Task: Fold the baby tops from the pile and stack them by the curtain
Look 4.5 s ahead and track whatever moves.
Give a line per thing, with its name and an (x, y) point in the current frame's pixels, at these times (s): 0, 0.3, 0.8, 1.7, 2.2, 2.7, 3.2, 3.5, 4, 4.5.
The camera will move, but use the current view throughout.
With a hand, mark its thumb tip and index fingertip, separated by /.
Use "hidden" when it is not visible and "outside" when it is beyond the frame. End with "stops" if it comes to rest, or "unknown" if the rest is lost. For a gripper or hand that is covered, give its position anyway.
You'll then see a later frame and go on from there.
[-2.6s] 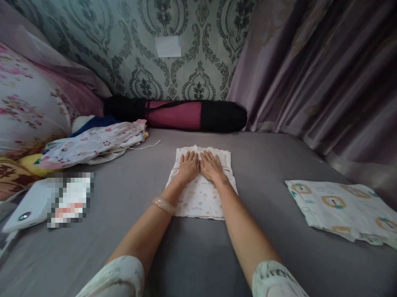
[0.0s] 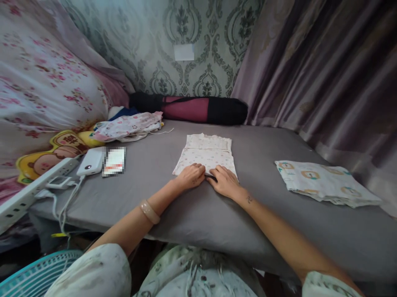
white patterned baby top: (207, 156) (207, 154) (207, 156) (207, 165) (208, 160) (211, 155) (210, 152) stops
left hand: (203, 174)/(202, 175) (196, 174)/(197, 175) (175, 170)/(186, 167) (170, 182)/(182, 179) (180, 164)/(183, 164) (184, 145)/(185, 148) (187, 141)/(187, 142) stops
right hand: (208, 178)/(211, 176) (225, 176)/(222, 177) (237, 177)/(226, 175) (246, 194)/(229, 187) (241, 174)/(233, 173) (236, 151)/(235, 153) (234, 144)/(234, 146) stops

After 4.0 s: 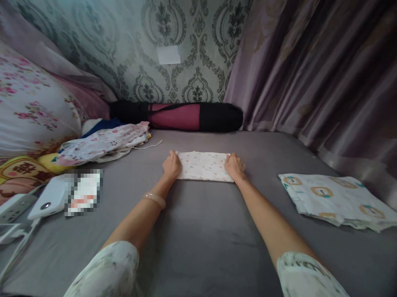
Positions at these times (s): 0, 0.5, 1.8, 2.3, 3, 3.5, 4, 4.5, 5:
left hand: (177, 156)/(175, 157) (179, 157)/(175, 156) (194, 163)/(189, 156) (186, 161)/(180, 156) (188, 162)/(184, 156) (192, 160)/(187, 153) (195, 164)/(191, 157) (201, 167)/(200, 159) (196, 161)/(197, 155)
right hand: (229, 157)/(231, 158) (230, 156)/(233, 157) (209, 163)/(213, 155) (218, 162)/(224, 156) (215, 163)/(220, 156) (213, 160)/(216, 153) (210, 164)/(213, 156) (205, 164)/(206, 156) (205, 164)/(206, 156)

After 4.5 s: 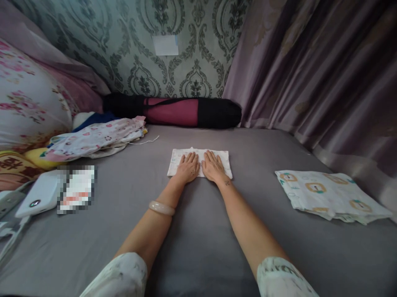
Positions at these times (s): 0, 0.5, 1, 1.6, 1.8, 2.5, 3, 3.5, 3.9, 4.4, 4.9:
left hand: (199, 163)/(198, 155) (194, 157)/(195, 151) (176, 152)/(181, 147) (169, 153)/(173, 148) (168, 153)/(173, 148) (165, 152)/(169, 147) (170, 151)/(174, 145) (189, 161)/(191, 154) (188, 159)/(190, 153) (193, 160)/(191, 154) (189, 155)/(188, 148)
right hand: (204, 161)/(204, 152) (203, 161)/(204, 153) (191, 160)/(195, 152) (183, 157)/(188, 149) (184, 158)/(188, 151) (169, 160)/(172, 151) (177, 156)/(178, 149) (191, 162)/(191, 153) (193, 160)/(193, 152) (200, 159)/(203, 151) (211, 153)/(215, 146)

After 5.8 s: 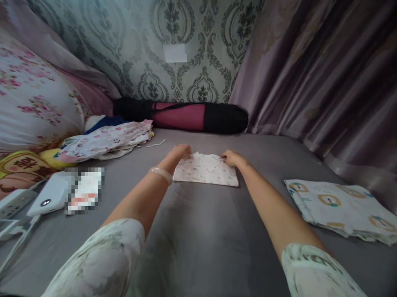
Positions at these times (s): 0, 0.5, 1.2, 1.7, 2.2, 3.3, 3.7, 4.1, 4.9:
white patterned baby top: (206, 169) (205, 169) (207, 166) (210, 148) (206, 171) (205, 175) stops
left hand: (189, 157)/(191, 156) (188, 158)/(189, 158) (187, 154)/(188, 151) (182, 138)/(187, 136) (175, 173)/(186, 171) (201, 169)/(201, 164) (199, 169)/(194, 161) (193, 168)/(188, 160) (196, 166)/(192, 158)
right hand: (224, 160)/(219, 159) (225, 163)/(222, 161) (232, 158)/(228, 155) (236, 147)/(230, 143) (236, 179)/(227, 177) (203, 172)/(202, 163) (208, 171)/(210, 162) (220, 171)/(222, 163) (218, 167)/(221, 159)

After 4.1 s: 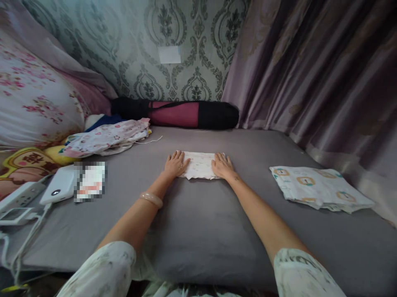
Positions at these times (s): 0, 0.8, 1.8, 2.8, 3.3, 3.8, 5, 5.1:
left hand: (189, 160)/(185, 153) (192, 158)/(189, 151) (194, 160)/(189, 154) (198, 161)/(194, 155) (194, 162)/(191, 155) (189, 163)/(190, 157) (169, 159)/(174, 151) (169, 159)/(173, 151)

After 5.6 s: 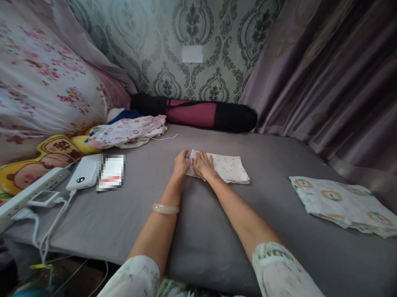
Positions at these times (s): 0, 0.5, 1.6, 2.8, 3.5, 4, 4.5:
white patterned baby top: (216, 167) (216, 167) (216, 167) (216, 167) (216, 167) (215, 168) (255, 173)
left hand: (186, 158)/(189, 151) (187, 158)/(190, 151) (211, 167)/(209, 160) (201, 161)/(200, 157) (194, 162)/(190, 161) unknown
right hand: (194, 158)/(197, 152) (191, 157)/(192, 151) (215, 162)/(216, 156) (245, 167)/(243, 171) (238, 168)/(238, 169) (240, 170)/(240, 171) (283, 170)/(281, 173)

